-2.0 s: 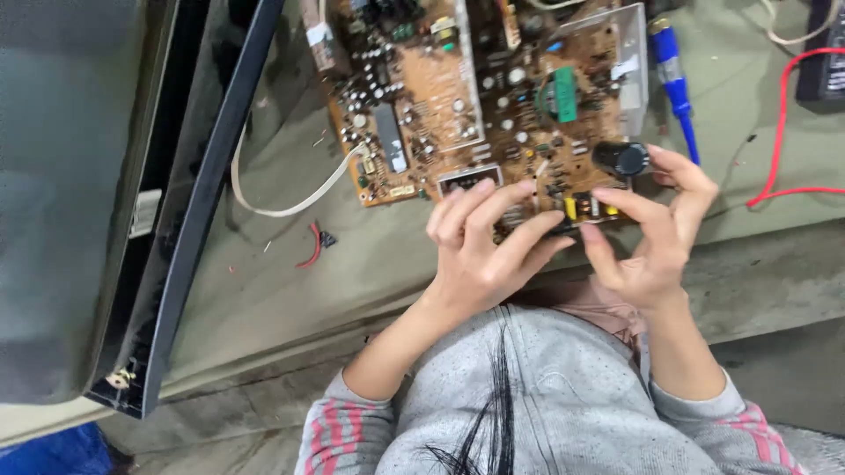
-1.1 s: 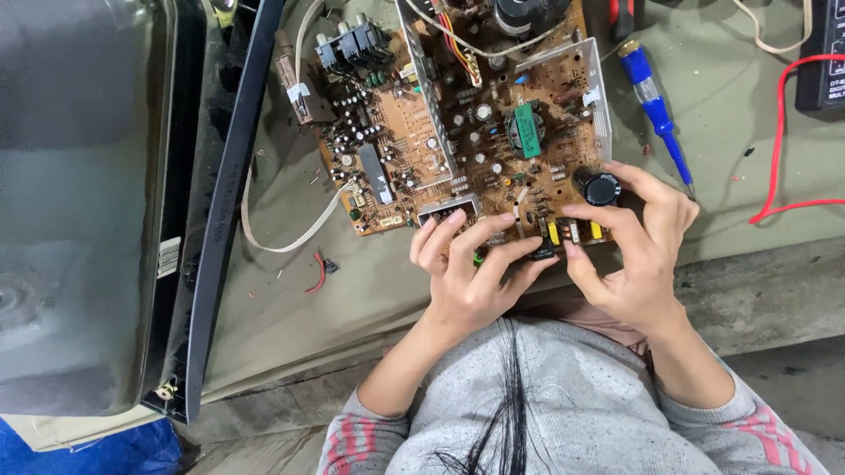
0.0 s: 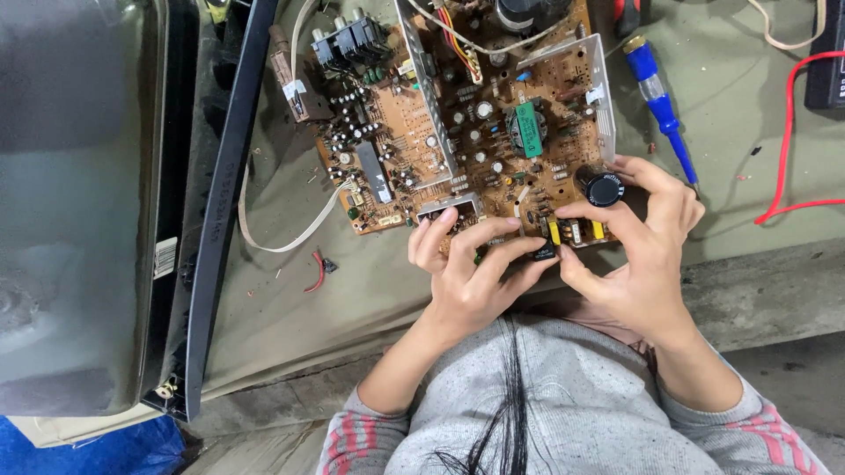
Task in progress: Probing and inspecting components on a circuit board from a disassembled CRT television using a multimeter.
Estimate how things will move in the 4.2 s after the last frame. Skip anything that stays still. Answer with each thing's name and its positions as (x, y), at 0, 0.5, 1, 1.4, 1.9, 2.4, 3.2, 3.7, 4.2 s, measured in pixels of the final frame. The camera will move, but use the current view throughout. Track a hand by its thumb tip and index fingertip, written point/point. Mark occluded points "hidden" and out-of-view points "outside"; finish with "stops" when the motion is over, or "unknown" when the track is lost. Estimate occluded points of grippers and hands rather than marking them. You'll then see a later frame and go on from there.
left hand: (555, 260)/(533, 240) (553, 258)/(528, 243) (553, 258)/(529, 242) (554, 257)/(548, 222) (554, 254)/(549, 225) (551, 255)/(550, 233) (554, 269)/(537, 245) stops
right hand: (559, 242)/(563, 212) (561, 237)/(560, 214) (559, 238)/(564, 212) (559, 236)/(565, 208) (559, 240)/(606, 208) (562, 237)/(593, 205) (578, 240)/(565, 212) stops

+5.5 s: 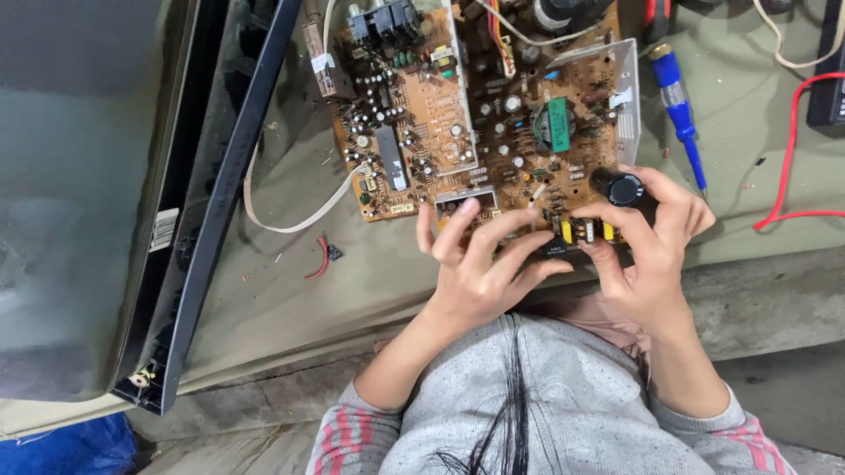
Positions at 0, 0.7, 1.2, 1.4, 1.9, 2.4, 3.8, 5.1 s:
left hand: (573, 270)/(545, 234) (564, 252)/(544, 238) (585, 273)/(542, 246) (574, 261)/(544, 246) (571, 257)/(544, 242) (570, 255)/(541, 242) (546, 257)/(525, 242) (572, 261)/(547, 237)
right hand: (589, 236)/(577, 209) (584, 232)/(578, 208) (618, 210)/(688, 162) (566, 191)/(640, 165) (575, 181)/(642, 185) (587, 182)/(639, 185) (650, 200)/(597, 186) (583, 243)/(599, 209)

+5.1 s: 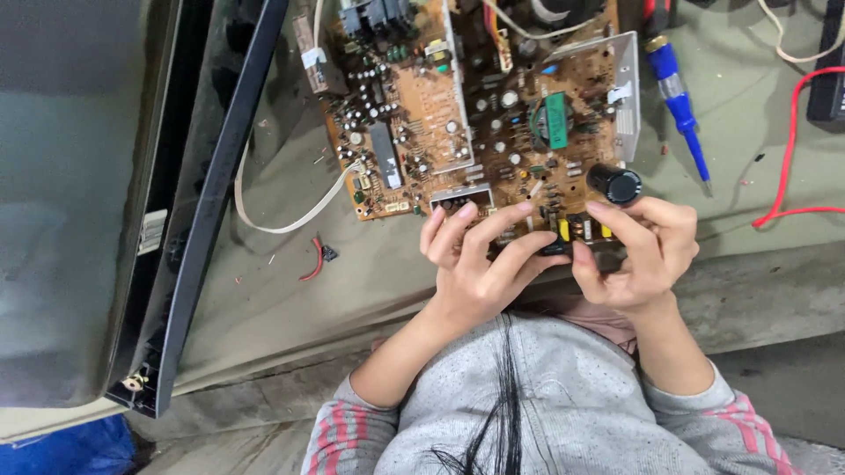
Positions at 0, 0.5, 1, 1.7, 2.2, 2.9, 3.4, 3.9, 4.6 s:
left hand: (569, 258)/(544, 234) (574, 257)/(553, 231) (573, 257)/(555, 231) (569, 255)/(547, 238) (567, 263)/(536, 246) (542, 231)/(527, 226) (545, 228)/(534, 223) (543, 225)/(535, 221) (557, 275)/(537, 254)
right hand: (580, 240)/(597, 205) (575, 231)/(584, 203) (569, 233)/(582, 205) (570, 231)/(585, 209) (572, 233)/(581, 213) (571, 242)/(581, 220) (571, 238)/(582, 218) (573, 238)/(580, 217) (615, 244)/(629, 234)

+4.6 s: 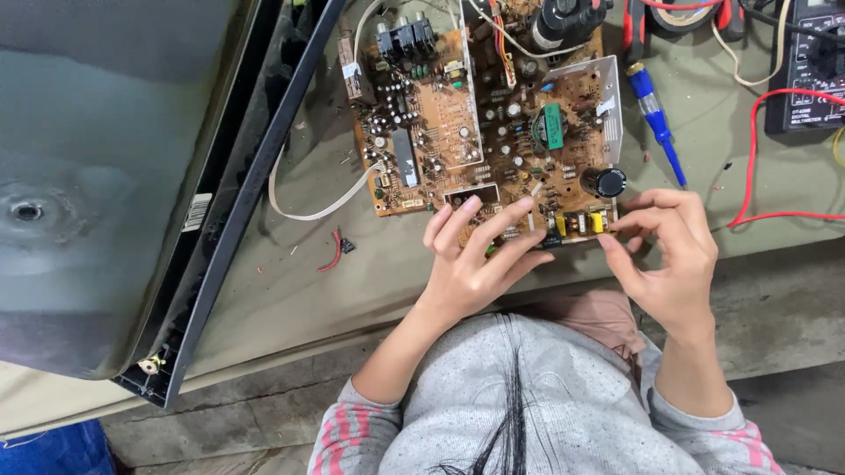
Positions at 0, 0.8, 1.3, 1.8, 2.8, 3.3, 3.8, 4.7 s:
left hand: (556, 253)/(538, 234) (490, 243)/(479, 237) (466, 236)/(461, 231) (494, 255)/(463, 220) (494, 247)/(463, 225) (493, 246)/(462, 225) (493, 247)/(462, 225) (497, 247)/(474, 228)
right hand: (606, 231)/(619, 222) (568, 214)/(571, 223) (536, 189)/(540, 186) (537, 189)/(533, 188) (563, 190)/(548, 200) (562, 189)/(546, 204) (542, 189)/(543, 184) (578, 209)/(583, 208)

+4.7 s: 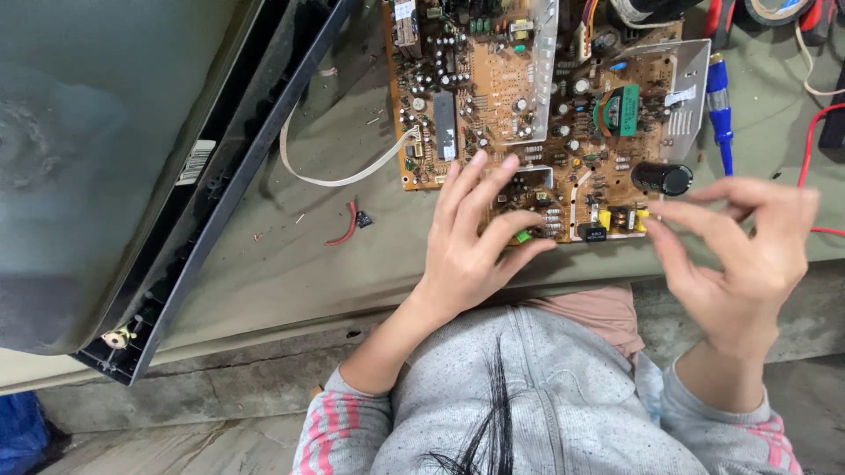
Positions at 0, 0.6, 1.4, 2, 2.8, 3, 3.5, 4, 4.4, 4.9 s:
left hand: (557, 239)/(534, 215) (615, 236)/(597, 221) (613, 234)/(589, 223) (610, 231)/(589, 222) (599, 224)/(579, 225) (600, 226)/(579, 223) (597, 223)/(580, 222) (597, 224)/(578, 227) (600, 228)/(582, 224) (597, 227)/(583, 221)
right hand: (647, 205)/(658, 205) (629, 214)/(637, 198) (639, 210)/(637, 201) (630, 217)/(635, 204) (642, 211)/(636, 204) (631, 213)/(635, 203) (637, 209)/(634, 203) (629, 226)/(651, 205) (638, 225)/(654, 207) (625, 222)/(639, 208)

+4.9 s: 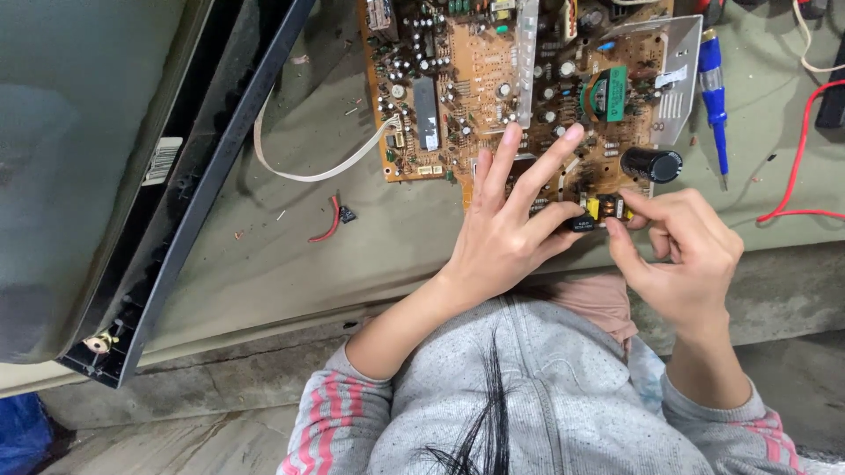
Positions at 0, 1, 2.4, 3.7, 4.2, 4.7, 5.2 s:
left hand: (584, 218)/(569, 212) (603, 233)/(579, 217) (615, 231)/(611, 215) (620, 237)/(614, 220) (618, 239)/(611, 225) (618, 234)/(595, 219) (610, 233)/(598, 219)
right hand: (613, 212)/(626, 197) (607, 215)/(623, 190) (647, 201)/(631, 210) (634, 200)/(622, 212) (625, 200)/(623, 214) (619, 220)/(635, 195) (636, 212)/(635, 227)

